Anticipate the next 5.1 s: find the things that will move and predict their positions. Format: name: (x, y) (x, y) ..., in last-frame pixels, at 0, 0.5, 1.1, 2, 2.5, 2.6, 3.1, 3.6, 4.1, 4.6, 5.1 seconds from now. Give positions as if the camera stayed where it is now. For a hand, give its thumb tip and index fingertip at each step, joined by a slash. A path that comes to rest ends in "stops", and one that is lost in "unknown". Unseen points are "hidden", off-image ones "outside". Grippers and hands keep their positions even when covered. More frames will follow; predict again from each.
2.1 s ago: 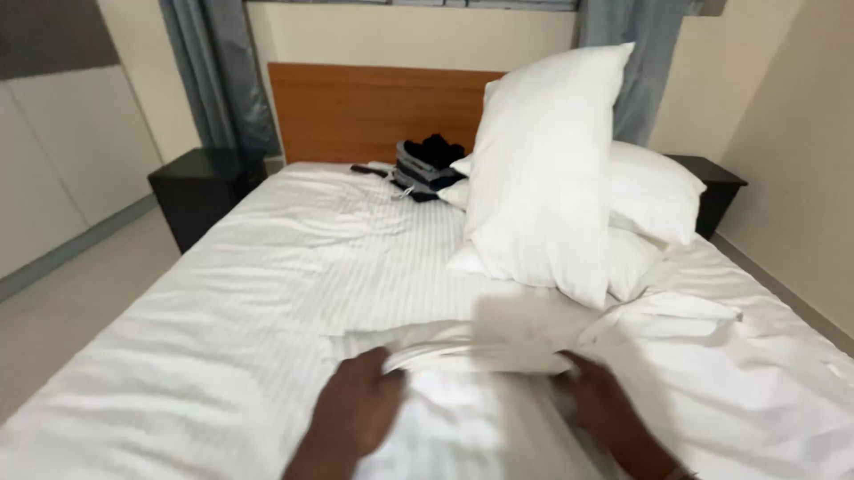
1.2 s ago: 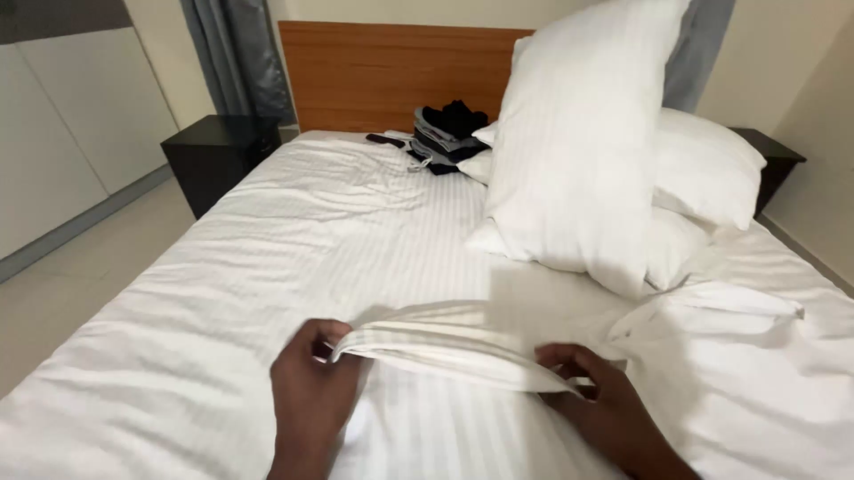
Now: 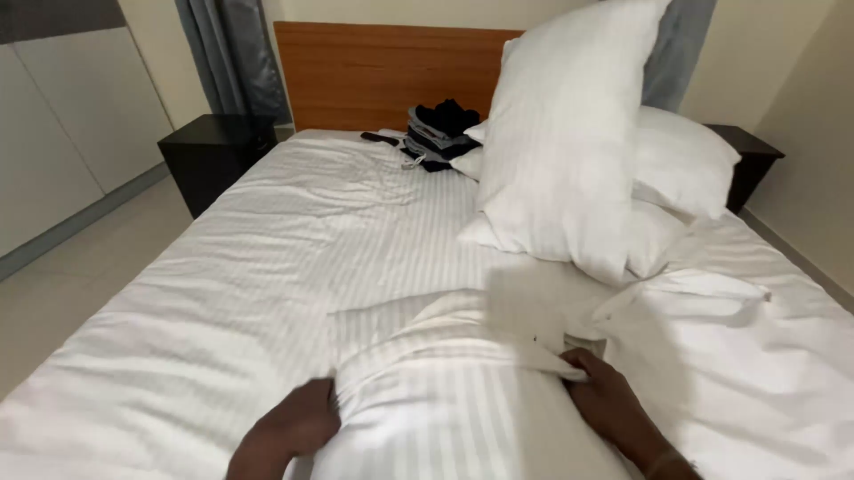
white striped pillowcase: (456, 336) (461, 336) (469, 326) (475, 305) (465, 318) (455, 317) (453, 316) (443, 321) (457, 302) (454, 312) (458, 313)
white striped pillow: (460, 420) (467, 425) (473, 406) (479, 381) (465, 392) (458, 390) (459, 401) (445, 382) (464, 385) (458, 396) (463, 391)
left hand: (338, 413)/(339, 396) (331, 382)/(353, 350) (385, 343)/(390, 350) (409, 326)/(403, 317) (368, 335)/(364, 308) (369, 330)/(358, 321) (375, 345)/(369, 334) (346, 351)/(335, 352) (340, 354)/(351, 327) (336, 388)/(339, 357) (356, 369)/(341, 352)
right hand: (567, 374)/(558, 364) (596, 376)/(573, 353) (568, 347)/(560, 335) (542, 316)/(558, 297) (549, 322)/(543, 302) (545, 336)/(539, 315) (555, 321)/(538, 309) (545, 367)/(543, 337) (582, 320)/(567, 313) (553, 366)/(553, 345) (570, 352)/(570, 340)

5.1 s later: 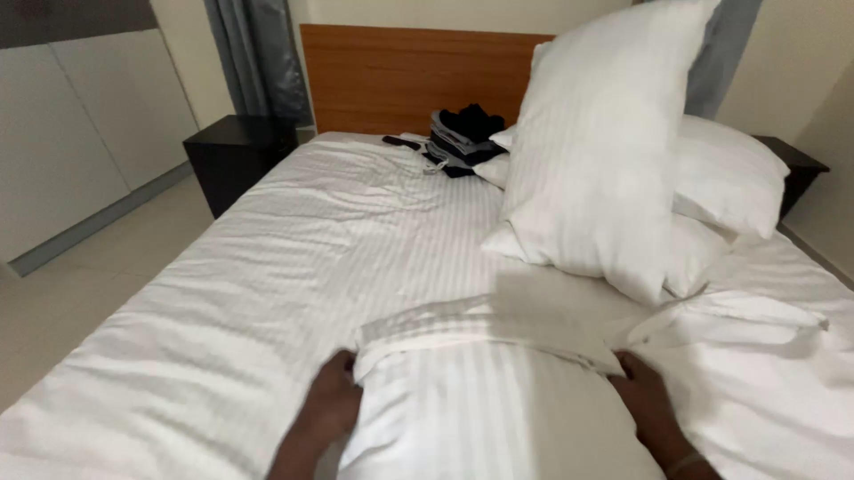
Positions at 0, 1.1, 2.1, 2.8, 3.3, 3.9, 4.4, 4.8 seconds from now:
white striped pillowcase: (487, 327) (490, 325) (491, 320) (490, 327) (495, 329) (475, 291) (496, 321) (476, 313)
white striped pillow: (491, 411) (494, 402) (506, 404) (494, 412) (495, 411) (492, 407) (490, 407) (471, 398)
left hand: (380, 383)/(364, 363) (414, 353)/(395, 333) (431, 373)/(402, 347) (394, 390)/(380, 355) (382, 377)/(376, 366) (367, 367)/(344, 316) (360, 378)/(352, 337) (374, 352)/(377, 329)
right hand: (607, 374)/(606, 360) (568, 363)/(569, 307) (572, 366)/(583, 313) (590, 373)/(616, 351) (587, 374)/(597, 350) (577, 382)/(576, 378) (599, 374)/(623, 365) (583, 363)/(587, 355)

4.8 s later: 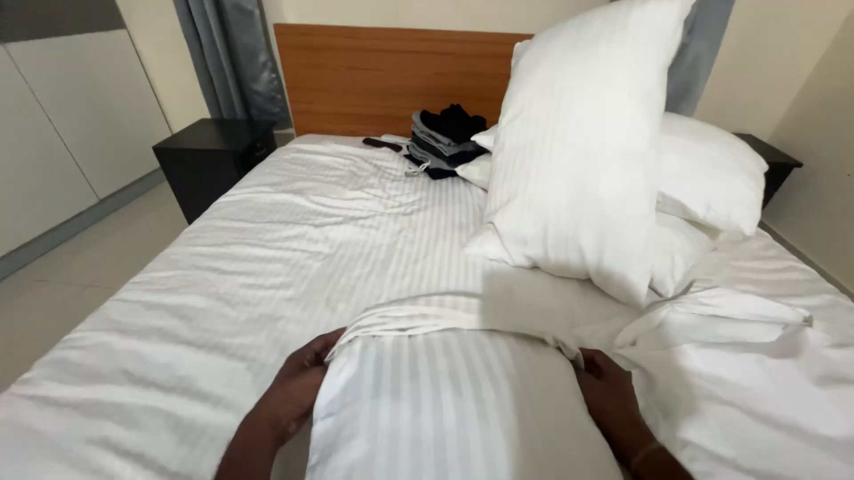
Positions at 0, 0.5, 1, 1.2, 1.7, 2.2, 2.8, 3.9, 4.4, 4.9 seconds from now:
white striped pillowcase: (460, 316) (451, 291) (431, 307) (426, 306) (422, 292) (461, 345) (472, 350) (472, 366) (452, 389) (479, 404)
white striped pillow: (456, 405) (460, 379) (441, 406) (415, 386) (416, 378) (450, 411) (472, 474) outside outside outside
left hand: (353, 361)/(356, 336) (335, 315)/(336, 304) (318, 329)/(277, 313) (320, 344)/(299, 334) (322, 351)/(304, 343) (303, 374)/(294, 347) (273, 348)/(253, 316) (249, 360)/(220, 367) (297, 438)/(272, 402) (319, 456)/(287, 449)
right hand: (571, 364)/(574, 356) (559, 297)/(568, 284) (544, 283)/(553, 273) (550, 366)/(555, 343) (538, 366)/(541, 358) (628, 398)/(614, 358) (644, 373)/(682, 326) (722, 357)/(750, 366) (584, 394)/(592, 340) (613, 461)/(620, 400)

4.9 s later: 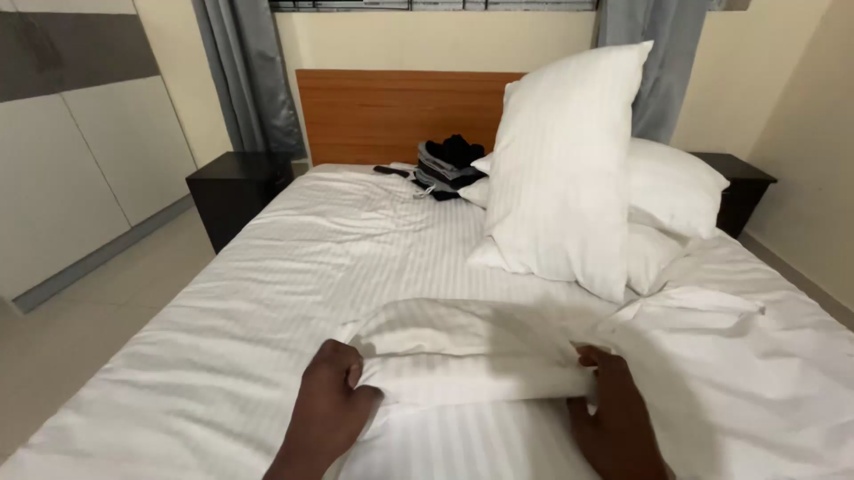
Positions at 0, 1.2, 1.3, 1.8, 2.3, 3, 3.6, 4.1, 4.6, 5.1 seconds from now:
white striped pillowcase: (474, 357) (479, 336) (462, 355) (461, 367) (457, 359) (463, 359) (460, 355) (461, 383) (455, 299) (451, 356)
white striped pillow: (467, 443) (475, 424) (459, 439) (460, 442) (459, 442) (459, 445) (458, 449) (462, 471) (461, 414) (458, 444)
left hand: (364, 392)/(344, 384) (321, 330)/(283, 309) (341, 374)/(321, 335) (344, 419)/(336, 399) (340, 398)/(338, 372) (367, 401)/(346, 385) (349, 357)/(361, 338) (345, 449)/(351, 414) (324, 311)/(308, 289) (340, 379)/(322, 356)
right hand: (571, 400)/(574, 356) (620, 340)/(645, 314) (597, 380)/(602, 353) (585, 419)/(584, 388) (578, 406)/(578, 367) (564, 401)/(571, 362) (558, 374)/(559, 364) (577, 446)/(559, 394) (595, 330)/(605, 303) (562, 422)/(555, 381)

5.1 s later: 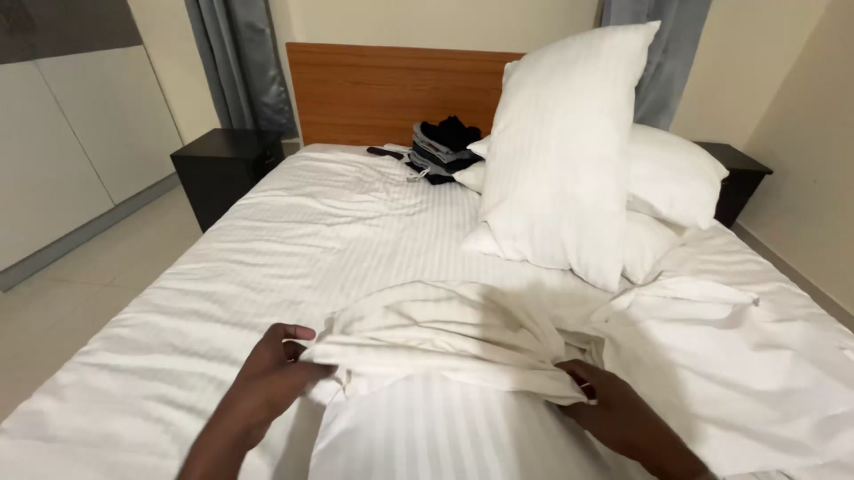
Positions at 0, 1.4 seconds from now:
white striped pillowcase: (447, 341) (465, 357)
white striped pillow: (454, 431) (470, 445)
left hand: (332, 364)/(313, 340) (315, 380)/(311, 360)
right hand: (560, 408)/(554, 366) (601, 367)/(601, 373)

